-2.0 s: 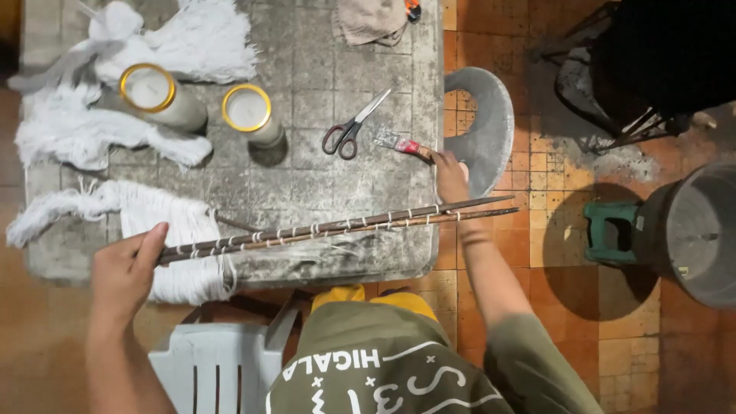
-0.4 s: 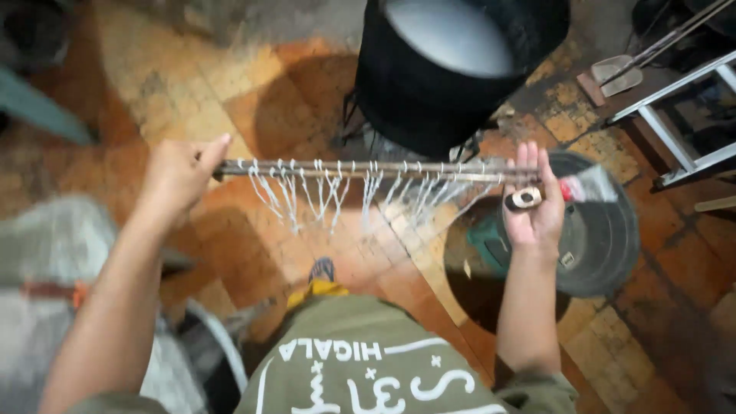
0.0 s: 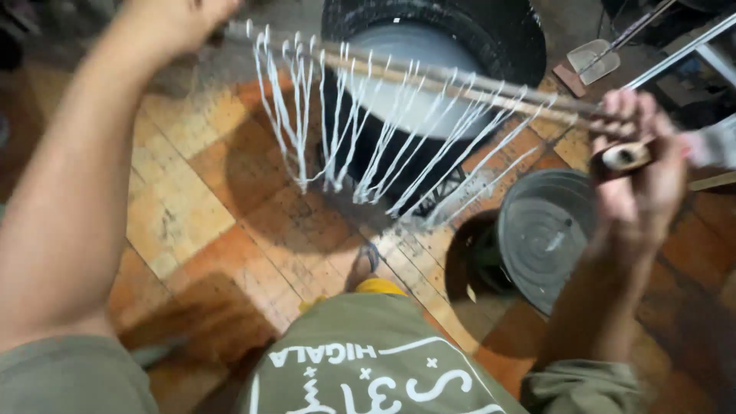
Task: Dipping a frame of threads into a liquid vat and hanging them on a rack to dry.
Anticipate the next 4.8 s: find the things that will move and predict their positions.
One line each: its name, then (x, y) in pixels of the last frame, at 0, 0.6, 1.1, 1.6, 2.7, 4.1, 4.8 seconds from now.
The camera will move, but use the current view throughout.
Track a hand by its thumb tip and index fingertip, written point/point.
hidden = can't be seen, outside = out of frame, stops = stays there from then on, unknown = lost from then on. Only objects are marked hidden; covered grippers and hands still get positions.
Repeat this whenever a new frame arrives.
dark wooden stick with white threads: (420, 69) outside (376, 72) (372, 86) (364, 75) outside outside
light brown stick with white threads: (420, 83) outside (374, 80) (370, 95) (362, 81) stops
red-handled metal scraper: (679, 149) (600, 49) (468, 156) (467, 165) (386, 116) (382, 65) outside
left hand: outside/(211, 9) outside (322, 1)/outside (314, 17)/(306, 18) (336, 47)/(343, 48) outside outside
right hand: (653, 119)/(644, 107) (583, 40)/(588, 37) (462, 137)/(464, 139) (457, 147)/(457, 148) (366, 118)/(389, 111) (376, 66)/(406, 46) outside

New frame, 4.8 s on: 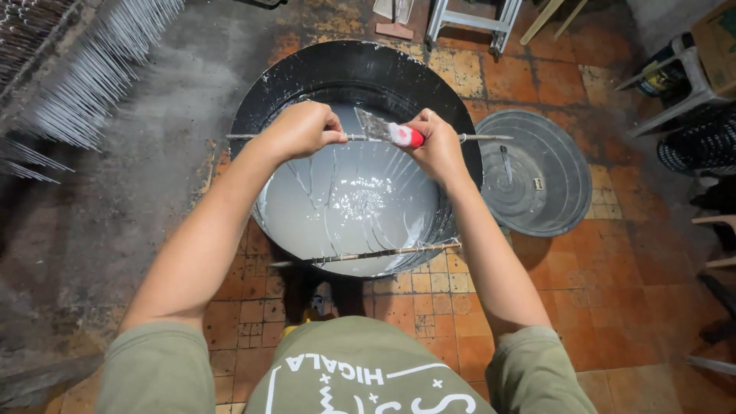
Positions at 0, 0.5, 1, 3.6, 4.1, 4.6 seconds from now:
dark wooden stick with white threads: (368, 137) (380, 136) (386, 138) hidden hidden (370, 173)
red-handled metal scraper: (399, 135) (426, 135) (431, 136) (416, 205) (417, 185) (426, 205)
left hand: (343, 140)/(336, 142) (341, 138)/(338, 133) (345, 142)/(345, 127) unknown
right hand: (393, 145)/(395, 132) (426, 152)/(425, 135) (426, 150)/(433, 143) (418, 214)/(426, 207) (429, 198)/(426, 185) (432, 221)/(435, 211)

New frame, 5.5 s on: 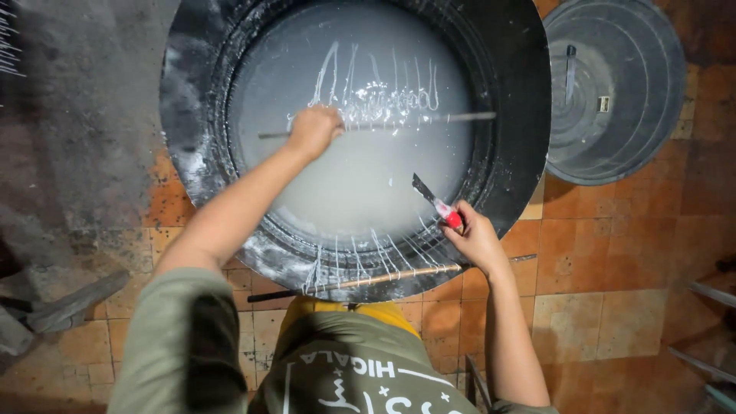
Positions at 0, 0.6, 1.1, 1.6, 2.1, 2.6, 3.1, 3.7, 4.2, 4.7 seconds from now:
dark wooden stick with white threads: (377, 124) (375, 152) (374, 137) (370, 145) (383, 113) (409, 99) (405, 154) (410, 164) (402, 165) (409, 187)
red-handled metal scraper: (443, 208) (440, 211) (445, 204) (444, 204) (510, 151) (579, 117) (588, 174) (621, 178) (600, 174) (612, 188)
left hand: (339, 133)/(336, 129) (341, 156)/(338, 156) (338, 144)/(336, 142) (338, 151)/(334, 148) (333, 118)/(328, 114) (286, 78)/(305, 88) (316, 140)/(316, 124) (372, 180)/(358, 149) (397, 183)/(379, 157) (273, 192)/(268, 161)
right hand: (442, 234)/(450, 221) (440, 238)/(448, 227) (439, 229)/(451, 220) (439, 229)/(450, 221) (497, 172)/(505, 161) (559, 147)/(589, 122) (568, 208)/(599, 198) (590, 226)/(605, 189) (577, 220)/(585, 182) (579, 231)/(589, 199)

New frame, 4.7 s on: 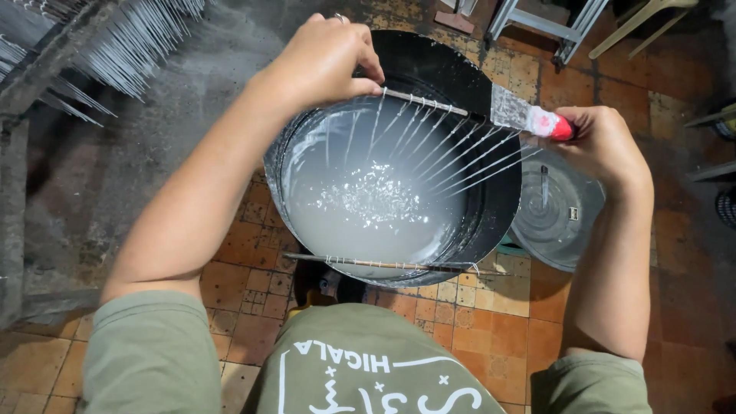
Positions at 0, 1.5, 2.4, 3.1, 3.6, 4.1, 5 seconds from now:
dark wooden stick with white threads: (443, 107) (446, 112) (428, 111) (422, 114) (420, 122) (435, 135) (433, 149)
red-handled metal scraper: (541, 121) (546, 127) (541, 129) (497, 126) (482, 129) (446, 129) (428, 142)
left hand: (378, 94)/(379, 82) (311, 79)/(317, 79) (291, 78)/(296, 78) (292, 82)/(296, 84) (295, 92)/(300, 91) (313, 103)/(320, 105) (325, 117)/(331, 123)
right hand: (528, 147)/(532, 132) (536, 153)/(547, 147) (530, 153)/(536, 133) (490, 147)/(493, 130) (473, 149)/(476, 128) (443, 146)/(444, 123) (434, 159)/(432, 145)

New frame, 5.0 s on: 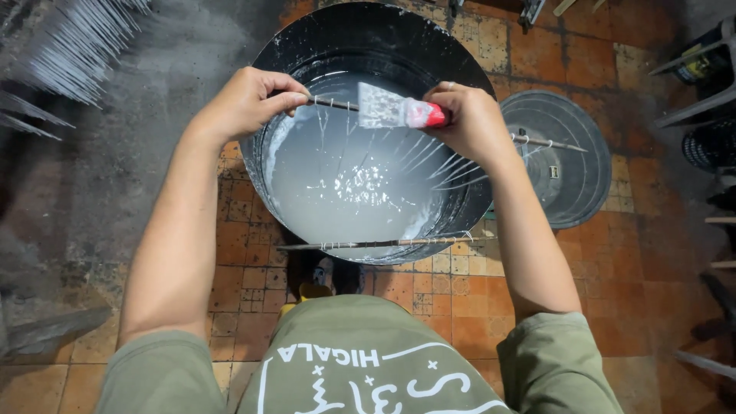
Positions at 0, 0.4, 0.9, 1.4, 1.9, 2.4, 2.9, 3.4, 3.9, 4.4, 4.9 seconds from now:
dark wooden stick with white threads: (420, 120) (428, 119) (447, 96) (432, 67) (442, 12) (431, 47) (425, 15) (418, 13) (410, 4) outside outside
red-handled metal scraper: (414, 113) (411, 109) (595, 150) (471, 161) (431, 178) (465, 127) (414, 160) (423, 119) (367, 145) (403, 159) (400, 160)
left hand: (305, 99)/(312, 105) (312, 98)/(316, 104) (295, 80)/(302, 84) (270, 62)/(276, 63) (245, 6)/(253, 11) (267, 53)/(274, 55) (265, 38)/(272, 40) (263, 46)/(272, 53) (266, 40)/(274, 49) (264, 27)/(271, 38) (261, 31)/(269, 39)
right hand: (421, 130)/(418, 115) (412, 125)/(419, 113) (585, 165)/(573, 160) (467, 170)/(468, 176) (430, 184)/(440, 190) (461, 138)/(462, 138) (414, 166)/(421, 172) (421, 133)/(421, 130) (366, 153)/(375, 157) (401, 167)/(410, 173) (399, 165)/(404, 172)

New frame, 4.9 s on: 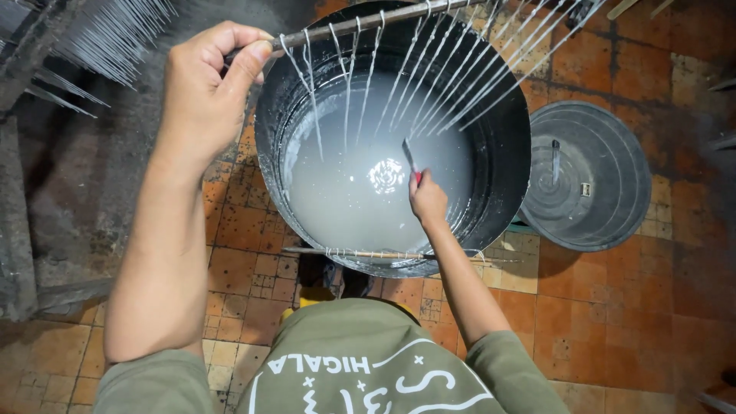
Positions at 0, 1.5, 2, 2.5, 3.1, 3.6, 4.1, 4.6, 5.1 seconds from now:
dark wooden stick with white threads: (420, 10) (450, 32) (445, 33) (465, 46) (465, 40) (461, 45) (471, 37) (483, 59) (481, 72)
red-handled metal scraper: (415, 169) (443, 141) (399, 194) (397, 138) (369, 191) (378, 150) (355, 177) (488, 120) (499, 86)
left hand: (263, 44)/(272, 52) (289, 67)/(295, 76) (286, 68)/(294, 75) (302, 92)/(311, 100) (308, 80)/(318, 89) (312, 86)/(319, 93) (313, 81)/(321, 87) (317, 93)/(325, 102) (325, 98)/(331, 104)
right hand: (414, 175)/(419, 182) (440, 156)/(441, 150) (402, 196)/(411, 203) (399, 158)/(400, 157) (371, 195)/(381, 192) (380, 165)/(383, 166) (357, 184)/(367, 186) (458, 156)/(457, 145) (458, 99)/(471, 84)

